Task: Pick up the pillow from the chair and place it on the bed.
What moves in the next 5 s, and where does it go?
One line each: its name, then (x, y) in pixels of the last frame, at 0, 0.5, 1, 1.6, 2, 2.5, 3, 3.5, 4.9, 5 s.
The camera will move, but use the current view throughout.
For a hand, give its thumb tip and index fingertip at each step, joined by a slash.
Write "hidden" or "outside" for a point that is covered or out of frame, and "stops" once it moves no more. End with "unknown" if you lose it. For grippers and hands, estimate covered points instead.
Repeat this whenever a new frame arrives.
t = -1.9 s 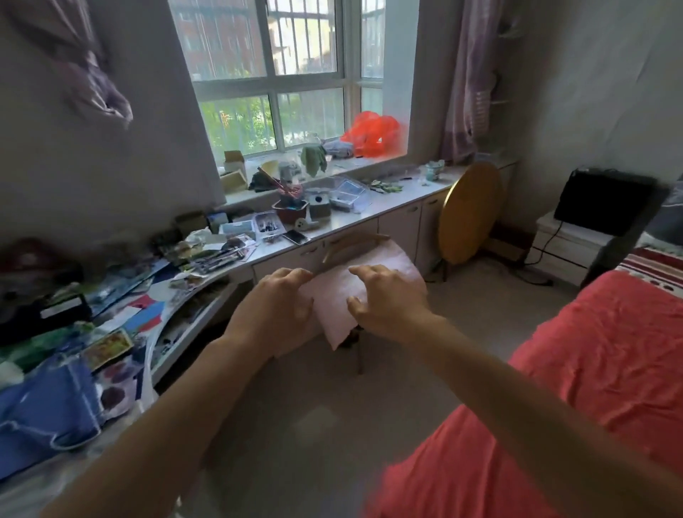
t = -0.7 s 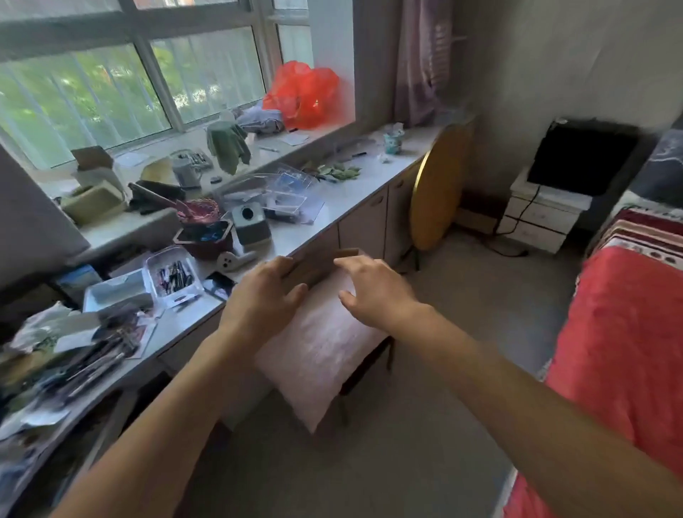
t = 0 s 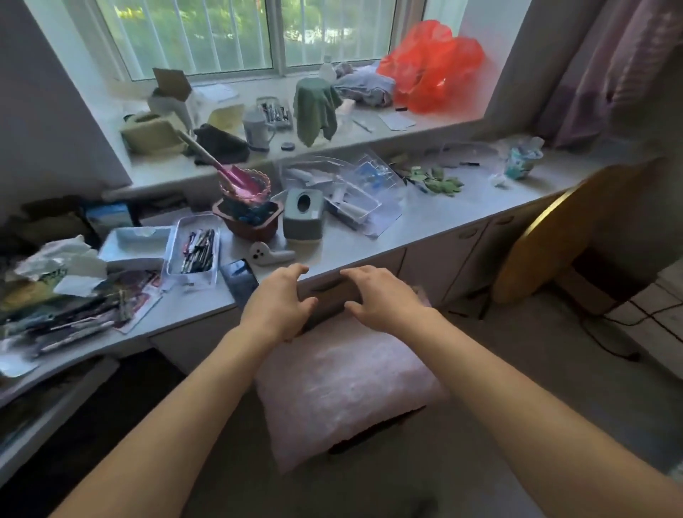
pink dotted pillow: (344, 374) (344, 374) (344, 374) (344, 374) (344, 374) (344, 374) (362, 369) (360, 386) (518, 181) (550, 182)
left hand: (315, 297)/(306, 264) (339, 309)/(321, 281) (346, 340)/(330, 314) (352, 373)/(337, 343) (347, 377)/(337, 344) (342, 374)/(343, 367) (344, 370)/(344, 369) (347, 376)/(350, 372) (548, 92)/(546, 83) (582, 95)/(580, 85)
right hand: (347, 300)/(345, 268) (368, 294)/(350, 271) (369, 320)/(353, 296) (382, 350)/(370, 322) (394, 359)/(381, 331) (389, 353)/(388, 350) (387, 348)/(387, 349) (400, 354)/(397, 353) (635, 115)/(616, 113) (672, 120)/(654, 117)

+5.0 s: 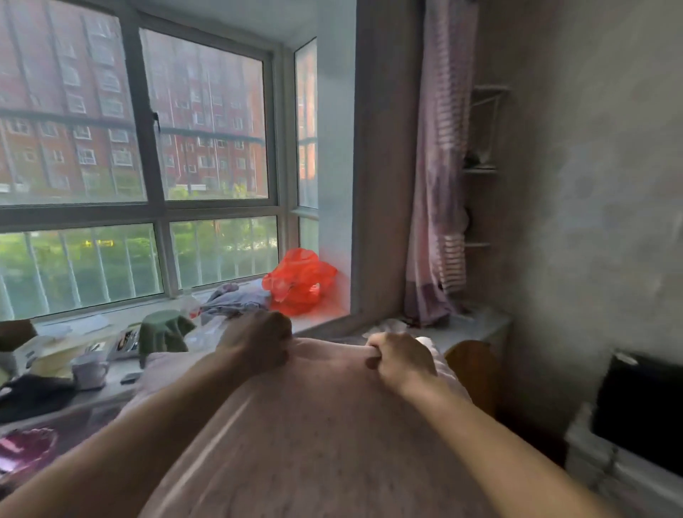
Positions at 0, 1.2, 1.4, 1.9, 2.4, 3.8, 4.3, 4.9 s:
pink dotted pillow: (326, 411) (681, 438) outside outside outside outside outside outside
left hand: (281, 349)/(285, 338) (635, 347)/(652, 343) outside outside outside outside outside outside
right hand: (372, 355)/(364, 352) outside outside outside outside unknown

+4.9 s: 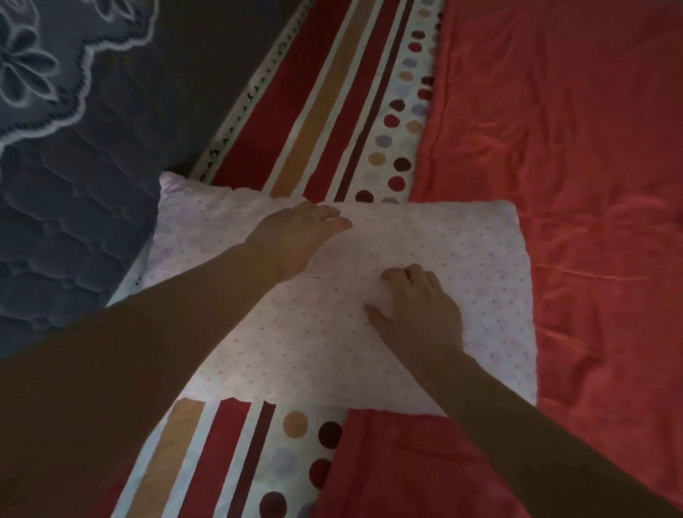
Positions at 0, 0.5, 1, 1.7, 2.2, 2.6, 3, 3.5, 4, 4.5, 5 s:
pink dotted pillow: (341, 304) (343, 306) (344, 293) (341, 292) (350, 284) (346, 274) (347, 271) (350, 253) (316, 220) (312, 151) (319, 163)
left hand: (295, 242)/(351, 215) (340, 264)/(339, 265) (326, 218)/(325, 216) (302, 184)/(295, 152) (311, 248)/(306, 216) (317, 263)/(318, 191) (312, 262)/(313, 224) (316, 201)/(316, 193) (284, 123)/(280, 104) (266, 66)/(254, 8) (290, 173)/(283, 141)
right hand: (365, 299)/(385, 272) (358, 315)/(379, 301) (389, 269)/(389, 269) (415, 176)/(418, 125) (397, 273)/(428, 237) (380, 287)/(418, 225) (383, 266)/(388, 247) (404, 232)/(394, 218) (382, 155)/(372, 138) (348, 88)/(362, 36) (326, 183)/(350, 144)

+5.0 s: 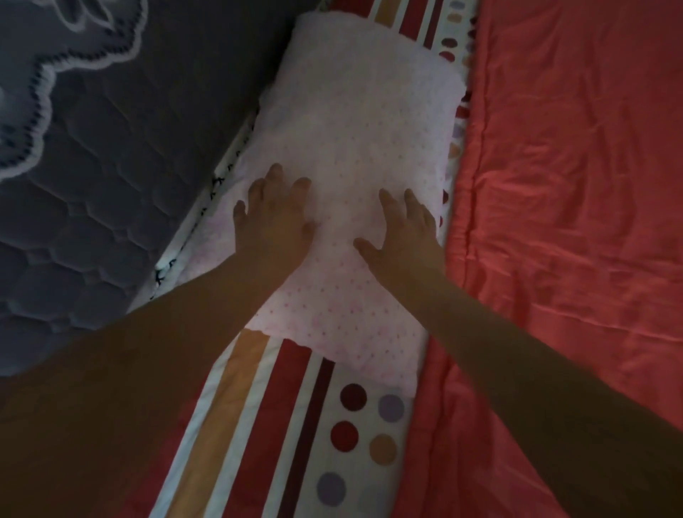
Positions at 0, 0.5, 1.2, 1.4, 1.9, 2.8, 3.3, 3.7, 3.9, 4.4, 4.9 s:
pink dotted pillow: (341, 198) (336, 194) (334, 186) (331, 181) (325, 180) (320, 215) stops
red blanket: (571, 256) (571, 256) (571, 256) (571, 256) (571, 256) (571, 256) (581, 425) (573, 446) (597, 504) outside outside
left hand: (312, 220)/(304, 181) (233, 251)/(200, 225) (176, 240)/(171, 208) (197, 266)/(167, 229) (222, 320)/(229, 250) (384, 458)/(376, 456) (400, 496)/(392, 498) (370, 508)/(367, 509) outside outside outside
right hand: (359, 236)/(388, 186) (328, 278)/(370, 230) (246, 278)/(312, 222) (259, 289)/(322, 234) (324, 333)/(314, 272) (421, 388)/(404, 384) (421, 414)/(423, 413) (390, 431)/(388, 422) (386, 474)/(373, 463) outside outside

